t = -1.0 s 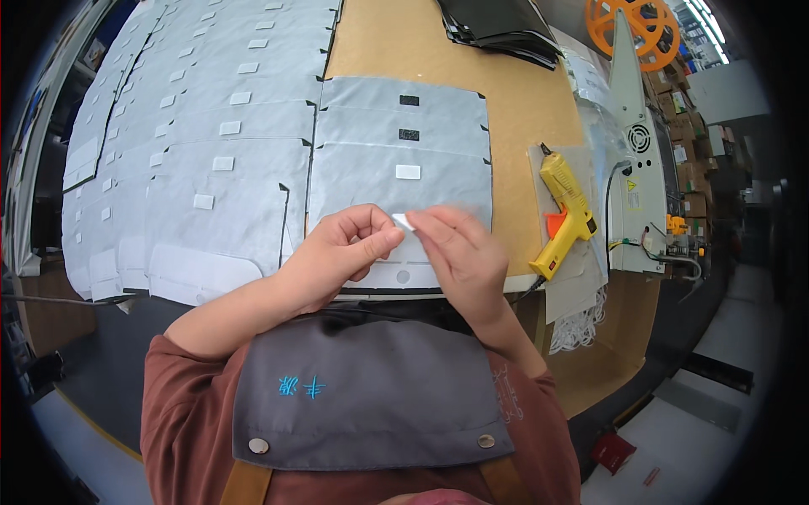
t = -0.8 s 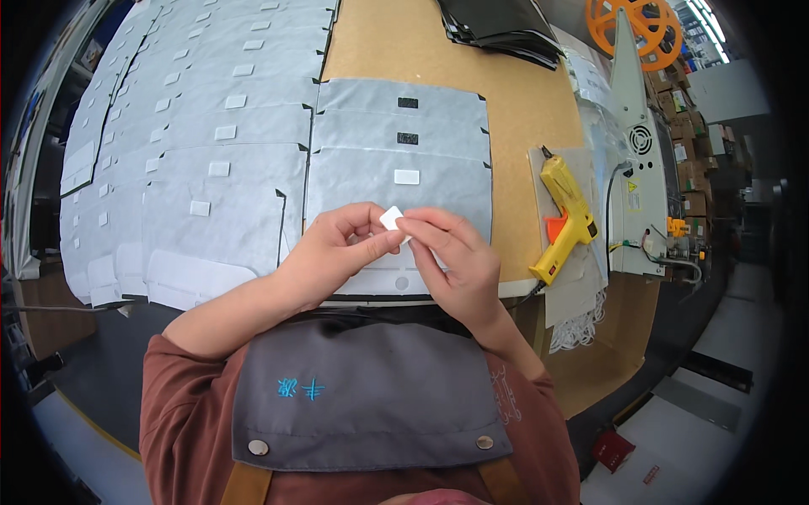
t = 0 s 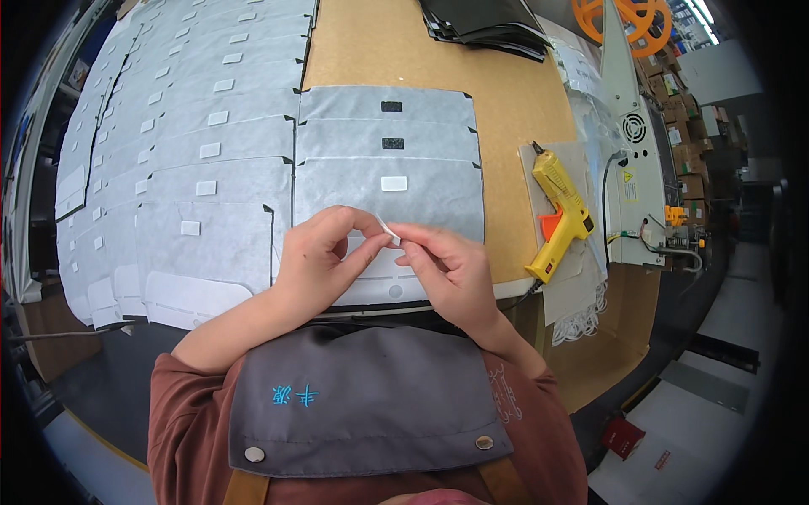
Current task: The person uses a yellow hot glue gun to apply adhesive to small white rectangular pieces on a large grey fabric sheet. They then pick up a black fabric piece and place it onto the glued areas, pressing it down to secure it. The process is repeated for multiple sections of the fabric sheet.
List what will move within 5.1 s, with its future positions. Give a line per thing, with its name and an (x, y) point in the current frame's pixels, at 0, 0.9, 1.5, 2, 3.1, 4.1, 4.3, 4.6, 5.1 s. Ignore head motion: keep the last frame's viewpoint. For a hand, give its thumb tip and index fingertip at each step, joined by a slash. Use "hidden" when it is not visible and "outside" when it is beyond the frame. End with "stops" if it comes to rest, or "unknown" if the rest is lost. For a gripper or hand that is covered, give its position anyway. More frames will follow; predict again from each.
small white rectangular piece: (391, 234) (403, 142) (391, 141) stops
left hand: (383, 246)/(372, 235) (336, 186)/(327, 181) (363, 157)/(380, 142) (360, 164)/(387, 147) (364, 168)/(386, 150) (366, 161)/(379, 136) (363, 160)/(371, 135) (367, 157)/(370, 132) (379, 197)/(392, 201)
right hand: (408, 248)/(395, 227) (417, 146)/(425, 149) (400, 144)/(412, 146) (403, 146)/(414, 149) (397, 187)/(404, 148) (405, 182)/(407, 152) (470, 187)/(486, 169) (537, 237)/(563, 245) (549, 235)/(554, 227)

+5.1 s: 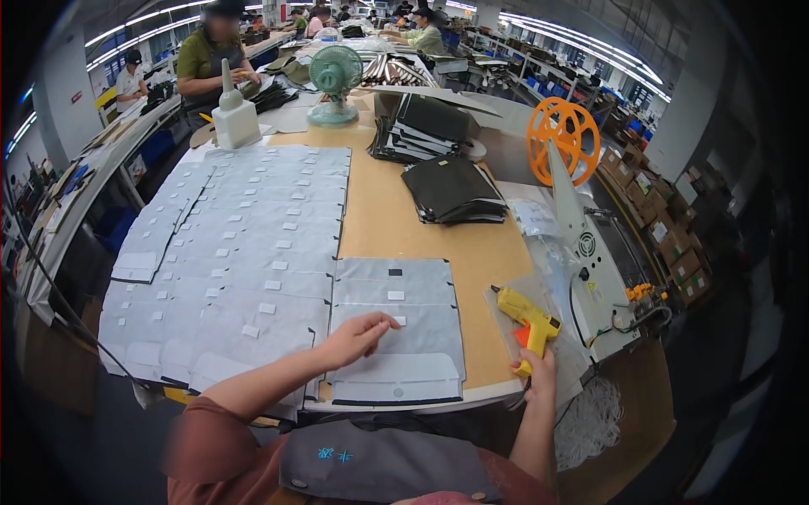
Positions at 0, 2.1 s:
yellow hot glue gun: (532, 319) (457, 279)
left hand: (386, 325)/(396, 331) (355, 322)/(364, 308)
right hand: (523, 349)/(529, 344) (456, 297)/(455, 281)

